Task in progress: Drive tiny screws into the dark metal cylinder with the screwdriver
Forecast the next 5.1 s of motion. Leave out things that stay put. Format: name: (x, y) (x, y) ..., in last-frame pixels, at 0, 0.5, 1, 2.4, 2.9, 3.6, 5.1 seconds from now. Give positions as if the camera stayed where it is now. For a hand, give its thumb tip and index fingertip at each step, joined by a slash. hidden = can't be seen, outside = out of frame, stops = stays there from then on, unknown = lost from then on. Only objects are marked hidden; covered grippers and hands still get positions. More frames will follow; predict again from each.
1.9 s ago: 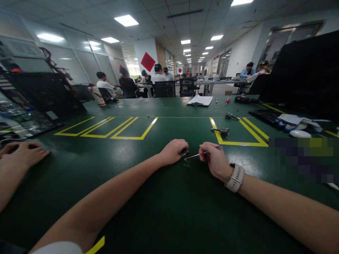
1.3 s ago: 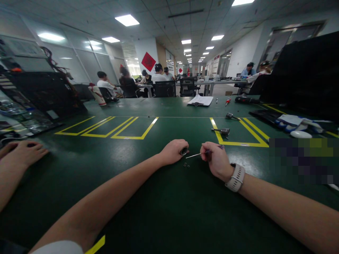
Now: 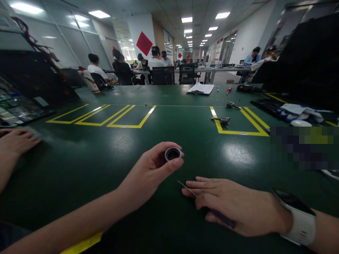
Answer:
dark metal cylinder: (173, 155) (181, 159) (187, 169) (189, 180) (188, 181) (185, 172) (190, 176)
purple-handled screwdriver: (208, 207) (229, 169) (233, 172) (219, 226) (221, 225) (233, 184) (222, 222)
tiny black screw: (185, 154) (185, 154) (185, 154) (185, 154) (185, 154) (203, 190) hidden
left hand: (182, 160)/(182, 152) (184, 168)/(185, 150) (189, 180)/(192, 159) (190, 181)/(196, 175) (189, 180)/(196, 175) (185, 175)/(191, 162) (189, 178)/(198, 169)
right hand: (213, 222)/(194, 217) (218, 158)/(222, 177) (216, 165)/(222, 186) (203, 214)/(202, 215) (211, 217)/(209, 226) (216, 177)/(221, 197) (205, 208)/(200, 210)

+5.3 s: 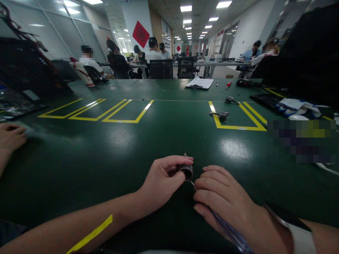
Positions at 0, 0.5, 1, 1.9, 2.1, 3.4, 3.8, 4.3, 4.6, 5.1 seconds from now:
dark metal cylinder: (186, 171) (186, 172) (182, 169) (185, 162) (184, 162) (186, 170) (187, 171) (187, 170) (186, 170) (182, 160)
purple-handled screwdriver: (216, 215) (218, 216) (234, 178) (225, 197) (236, 206) (220, 217) (217, 217) (218, 218) (217, 217) (222, 215)
tiny black screw: (195, 185) (195, 185) (195, 185) (192, 177) (192, 170) hidden hidden hidden hidden hidden
left hand: (184, 173)/(194, 164) (184, 174)/(194, 164) (182, 171)/(190, 161) (185, 166)/(187, 153) (184, 165)/(186, 151) (186, 169)/(193, 162) (187, 171)/(192, 164) (186, 169)/(192, 162) (186, 169)/(191, 162) (185, 166)/(188, 152)
right hand: (198, 203)/(192, 202) (201, 204)/(195, 207) (218, 170)/(217, 189) (207, 187)/(208, 202) (216, 193)/(206, 199) (199, 201)/(195, 199) (197, 203)/(194, 199) (197, 202)/(194, 198) (197, 202)/(193, 197) (204, 206)/(196, 203)

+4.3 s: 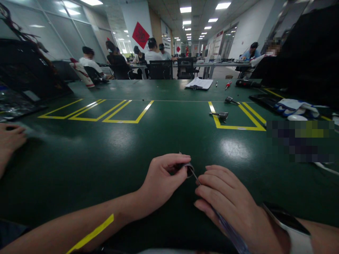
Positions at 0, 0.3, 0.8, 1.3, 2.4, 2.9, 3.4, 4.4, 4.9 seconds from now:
dark metal cylinder: (188, 169) (187, 169) (183, 160) (171, 130) (179, 134) stops
purple-handled screwdriver: (218, 214) (218, 214) (222, 212) (210, 139) (200, 141) (202, 138) (200, 136) (201, 140) (200, 136)
left hand: (187, 168)/(193, 162) (187, 168)/(192, 161) (186, 165)/(188, 151) (176, 137)/(173, 128) (182, 133)/(180, 135) (183, 135)/(180, 135) stops
right hand: (198, 200)/(195, 196) (198, 200)/(194, 195) (205, 203)/(197, 201) (199, 136)/(194, 142) (193, 142)/(187, 142) (195, 137)/(190, 140) (199, 133)/(193, 136) (195, 138)/(191, 144) (199, 134)/(194, 138)

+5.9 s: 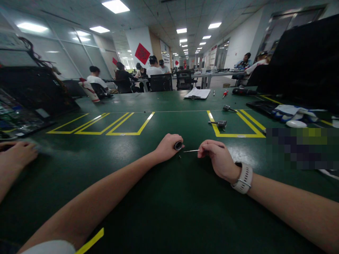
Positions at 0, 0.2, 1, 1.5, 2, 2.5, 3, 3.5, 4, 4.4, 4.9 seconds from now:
dark metal cylinder: (178, 145) (178, 144) (167, 131) (172, 136) (170, 132) (171, 138) (173, 140) (170, 137) stops
purple-handled screwdriver: (201, 150) (201, 149) (198, 150) (200, 147) (200, 145) (197, 148) (191, 149) (187, 140) stops
left hand: (184, 147)/(180, 147) (184, 147)/(180, 145) (174, 132)/(169, 130) (176, 142)/(174, 139) (175, 138)/(175, 133) (180, 140)/(174, 139) (179, 141)/(175, 142) stops
right hand: (202, 146)/(201, 153) (203, 145)/(202, 152) (193, 150)/(189, 153) (193, 147)/(191, 149) (194, 146)/(191, 147) (193, 151)/(187, 150) (186, 152)/(181, 151) (187, 137)/(183, 139) stops

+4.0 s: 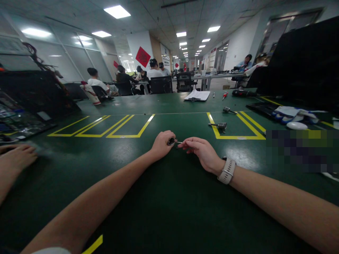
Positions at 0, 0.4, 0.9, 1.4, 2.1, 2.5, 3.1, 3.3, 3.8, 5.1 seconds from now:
purple-handled screwdriver: (188, 144) (188, 144) (188, 144) (188, 145) (188, 146) (188, 144) (188, 144) (188, 144) (189, 145) (196, 149)
right hand: (187, 143)/(182, 144) (187, 143)/(183, 144) (188, 142)/(185, 143) (186, 145)/(182, 146) (186, 144)/(182, 146) (189, 142)/(185, 142) (188, 142)/(185, 143) (188, 142)/(186, 143) (189, 143)/(186, 144) (193, 148)/(191, 153)

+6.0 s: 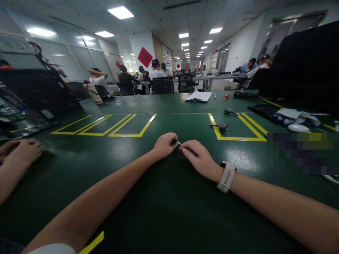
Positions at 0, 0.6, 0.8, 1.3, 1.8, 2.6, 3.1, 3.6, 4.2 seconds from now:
purple-handled screwdriver: (189, 149) (190, 145) (190, 145) (191, 145) (191, 145) (191, 144) (191, 145) (193, 145) (200, 139)
right hand: (184, 150)/(179, 152) (189, 145)/(184, 146) (189, 144)/(184, 146) (191, 143)/(187, 145) (189, 145)/(186, 146) (190, 142)/(187, 144) (189, 145)/(186, 146) (193, 144)/(192, 146) (197, 138)/(195, 140)

